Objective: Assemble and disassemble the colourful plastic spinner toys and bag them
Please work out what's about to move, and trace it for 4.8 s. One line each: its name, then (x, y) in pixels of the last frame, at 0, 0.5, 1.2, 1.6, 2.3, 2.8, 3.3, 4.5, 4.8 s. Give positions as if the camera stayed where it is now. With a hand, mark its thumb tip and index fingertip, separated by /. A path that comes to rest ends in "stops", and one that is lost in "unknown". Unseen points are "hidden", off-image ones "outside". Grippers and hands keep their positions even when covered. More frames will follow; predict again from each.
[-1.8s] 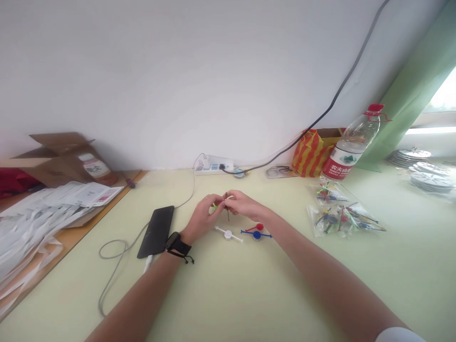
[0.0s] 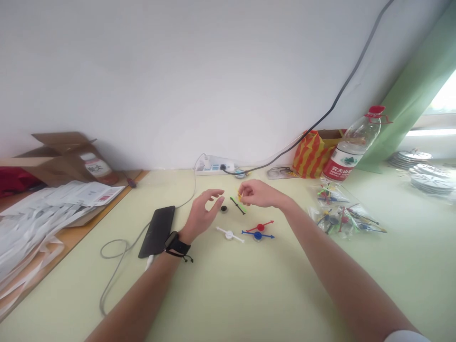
yellow spinner arrow: (242, 198) (232, 195) hidden hidden hidden hidden hidden hidden hidden
yellow round spinner base: (242, 199) (220, 207) (215, 213) stops
white spinner arrow: (229, 234) (229, 234) (233, 222) (227, 202) (233, 206) (237, 209) (237, 209) (237, 209) hidden
white round spinner base: (229, 235) (229, 235) (227, 216) (226, 205) (222, 215) stops
red spinner arrow: (261, 226) (261, 226) (261, 226) (261, 226) (261, 226) (257, 226) (242, 201) (239, 207) (239, 207)
red round spinner base: (261, 227) (261, 227) (261, 227) (261, 227) (261, 227) (259, 226) (242, 202) (203, 220) (206, 225)
blue spinner arrow: (258, 234) (258, 234) (258, 234) (258, 234) (258, 234) (258, 234) (258, 234) (257, 233) (248, 223)
blue round spinner base: (258, 236) (258, 236) (258, 236) (258, 236) (258, 236) (258, 236) (258, 236) (257, 235) (248, 228)
left hand: (224, 200)/(226, 194) (223, 211)/(219, 211) (214, 202)/(216, 200) (223, 211)/(225, 207) (222, 219)/(225, 218) (222, 215)/(224, 204) (221, 210)/(222, 199) (215, 222)/(213, 218) (204, 220)/(208, 220)
right hand: (244, 204)/(243, 200) (234, 201)/(231, 201) (229, 221)/(229, 216) (229, 201)/(228, 203) (232, 212)/(222, 210) (265, 237)/(261, 226) (244, 206)/(243, 204) (264, 248)/(261, 234) (251, 227)/(252, 224)

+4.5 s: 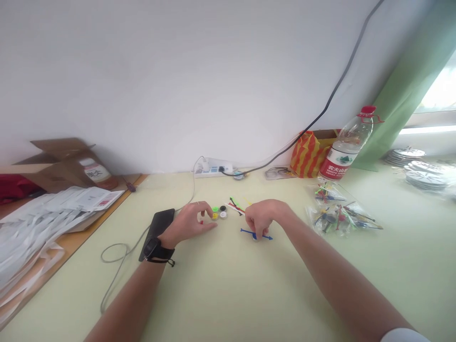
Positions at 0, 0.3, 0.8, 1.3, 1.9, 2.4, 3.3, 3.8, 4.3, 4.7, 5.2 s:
black spinner arrow: (236, 207) (236, 207) (236, 207) (236, 207) (236, 207) (236, 209) (232, 210) (230, 211) (227, 213) hidden hidden
white spinner arrow: (235, 211) hidden hidden hidden hidden (234, 209) (229, 214) stops
red spinner arrow: (237, 209) (237, 209) (237, 209) (237, 209) (237, 209) (235, 207) (230, 215) stops
red round spinner base: (202, 222) (205, 227) (212, 235) (212, 235) (212, 235) (212, 225) (211, 221) stops
blue spinner arrow: (256, 234) (247, 223) (245, 217) (227, 211) (229, 212) (229, 212) (227, 213) stops
blue round spinner base: (255, 236) (248, 230) (235, 220) (222, 209) (221, 224) (220, 219) stops
green spinner arrow: (239, 206) hidden hidden hidden hidden (234, 202) (232, 207) (230, 209) stops
clear plastic bag: (327, 219) (327, 219) (327, 219) (327, 219) (327, 219) (327, 219) (327, 219) (327, 219) (327, 219) (327, 219) (302, 222)
left hand: (214, 224)/(212, 220) (203, 222)/(207, 222) (215, 222)/(217, 223) (225, 217)/(225, 216) (221, 233)/(220, 220) (216, 221)/(218, 205) (225, 218)/(227, 200) (223, 216)/(229, 209) (222, 215)/(222, 198) (225, 215)/(220, 194) (234, 193)/(233, 176)
right hand: (263, 248)/(260, 234) (249, 228)/(250, 225) (246, 222)/(248, 218) (226, 214)/(226, 211) (250, 205)/(247, 202) (240, 208)/(237, 207) (232, 212)/(229, 210) (233, 212)/(230, 217) (237, 205)/(233, 203) (311, 196)/(311, 194) (305, 207)/(295, 196)

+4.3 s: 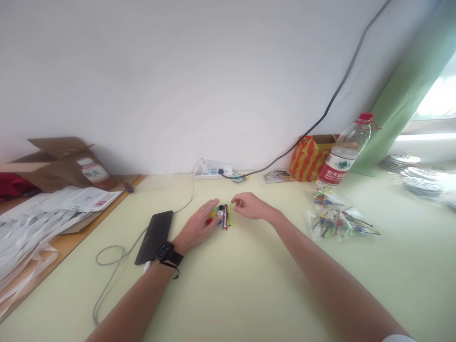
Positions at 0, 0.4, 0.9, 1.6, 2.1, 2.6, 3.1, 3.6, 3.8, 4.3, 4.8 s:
clear plastic bag: (325, 223) (325, 223) (301, 226) (260, 198) (269, 187) (274, 184) (295, 176) (280, 176) stops
blue spinner arrow: hidden hidden hidden hidden hidden hidden (254, 207) (253, 207) (248, 196) (239, 199) (246, 193)
blue round spinner base: hidden hidden hidden hidden hidden hidden hidden (253, 204) (246, 194) (238, 194) (244, 193)
left hand: (221, 217)/(222, 201) (224, 218)/(220, 197) (234, 195)/(233, 179) (259, 191)/(259, 187) (261, 183)/(261, 182) (258, 177)/(260, 176) (264, 206)/(263, 198) (258, 211)/(262, 202) (253, 200)/(253, 187) (245, 197)/(243, 194) (250, 192)/(248, 197)
right hand: (237, 208)/(233, 205) (310, 200)/(310, 198) (304, 211)/(294, 199) (265, 188)/(268, 189) (272, 177)/(275, 181) (274, 171)/(277, 174) (307, 167)/(307, 168) (289, 177)/(291, 173) (278, 181)/(276, 180) (276, 219)/(274, 218) (245, 194)/(246, 193)

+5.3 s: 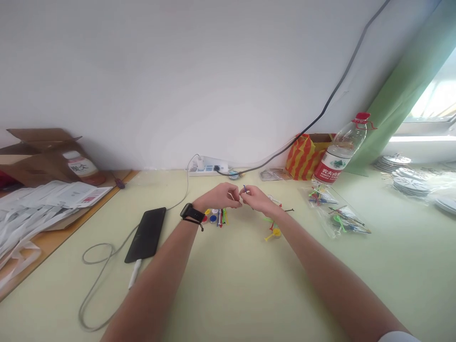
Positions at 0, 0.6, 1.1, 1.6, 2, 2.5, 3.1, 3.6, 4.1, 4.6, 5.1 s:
blue spinner arrow: (244, 190) (253, 209) stops
blue round spinner base: (237, 198) (234, 206) stops
white spinner arrow: hidden hidden (247, 181) (246, 185) (249, 193) (262, 206) stops
white round spinner base: hidden hidden (246, 181) (247, 187) (248, 192) (242, 205) stops
black spinner arrow: (279, 209) (279, 209) (279, 209) (279, 209) (279, 209) (279, 209) (286, 215) (285, 210) (284, 197) (248, 187) (252, 198)
black round spinner base: (280, 212) (280, 212) (280, 212) (280, 212) (280, 212) (280, 212) (283, 211) (284, 211) (282, 198) (247, 187) (242, 213)
left hand: (240, 206)/(237, 203) (239, 204)/(239, 199) (249, 186)/(246, 182) (251, 195)/(248, 194) (250, 202)/(244, 201) (245, 211)/(246, 209) (237, 210)/(238, 202) (239, 197)/(238, 194) (241, 195)/(240, 192) (249, 194)/(247, 189) (243, 219)/(245, 215)
right hand: (243, 198)/(242, 199) (269, 192)/(266, 192) (248, 181)/(249, 183) (249, 192)/(252, 194) (251, 196)/(252, 197) (265, 203)/(265, 201) (283, 219)/(283, 214) (290, 210)/(287, 209) (283, 201)/(283, 198) (249, 191)/(249, 190) (253, 201)/(252, 194)

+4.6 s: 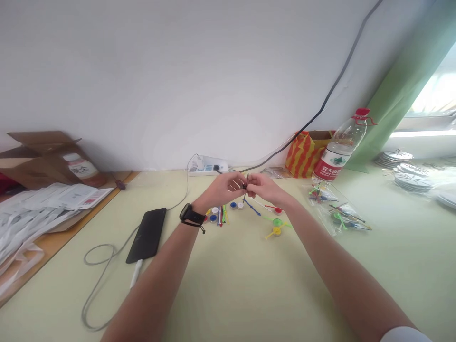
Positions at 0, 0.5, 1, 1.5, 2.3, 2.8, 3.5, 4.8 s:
black spinner arrow: (246, 186) (250, 195) (254, 205) (254, 205) (254, 205) (254, 205) (254, 205) hidden
black round spinner base: (245, 186) (241, 212) (233, 211) stops
red spinner arrow: (277, 209) (278, 208) (279, 208) (274, 191) (252, 194) (258, 207) stops
red round spinner base: (278, 210) (278, 210) (278, 209) (272, 192) (255, 207) (246, 215) hidden (238, 209)
green spinner arrow: (278, 222) (278, 222) (278, 222) (278, 222) (278, 222) (276, 220) hidden (249, 202)
green round spinner base: (277, 222) (277, 222) (277, 222) (277, 222) (277, 222) (277, 221) hidden (237, 222)
left hand: (249, 192)/(247, 188) (243, 217)/(244, 214) (233, 217)/(235, 208) (241, 205)/(240, 197) (254, 210)/(248, 208) (248, 221)/(248, 217) (244, 210)/(245, 201) (239, 228)/(237, 226)
right hand: (248, 190)/(248, 189) (253, 200)/(252, 192) (283, 215)/(282, 210) (273, 198)/(275, 195) (256, 197)/(253, 196) (280, 228)/(279, 220) (267, 203)/(274, 197) (251, 209)/(251, 206)

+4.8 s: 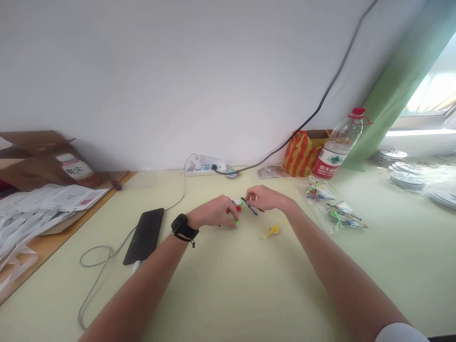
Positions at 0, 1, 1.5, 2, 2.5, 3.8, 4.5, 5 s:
blue spinner arrow: (251, 207) (251, 207) (251, 207) (248, 209) (240, 212) (240, 212) hidden hidden
black spinner arrow: hidden hidden hidden (250, 210) (241, 212) (241, 212) hidden hidden
red spinner arrow: (256, 207) (256, 207) (255, 209) (253, 211) (243, 215) (242, 214) (242, 214) hidden
green spinner arrow: (247, 201) (247, 203) (247, 204) (246, 208) (239, 212) hidden hidden hidden
yellow spinner arrow: (274, 230) (245, 190) (244, 200) (243, 209) (243, 216) hidden hidden hidden
yellow round spinner base: (275, 230) (244, 192) (241, 221) (239, 218) stops
clear plastic bag: (317, 193) (317, 193) (317, 193) (317, 193) (317, 193) hidden (280, 196) (287, 179)
green spinner toy: hidden hidden hidden hidden hidden hidden (274, 197) (264, 208)
yellow spinner toy: hidden hidden hidden hidden hidden hidden (275, 192) (261, 200)
left hand: (238, 228)/(236, 226) (247, 199)/(249, 195) (243, 224)/(244, 223) (241, 218)/(241, 207) (213, 202)/(206, 203) (233, 199)/(234, 197) (239, 203)/(240, 202) (239, 204)/(240, 204)
right hand: (250, 209)/(250, 206) (247, 195)/(246, 193) (248, 203)/(248, 200) (250, 209)/(249, 204) (243, 214)/(241, 211) unknown

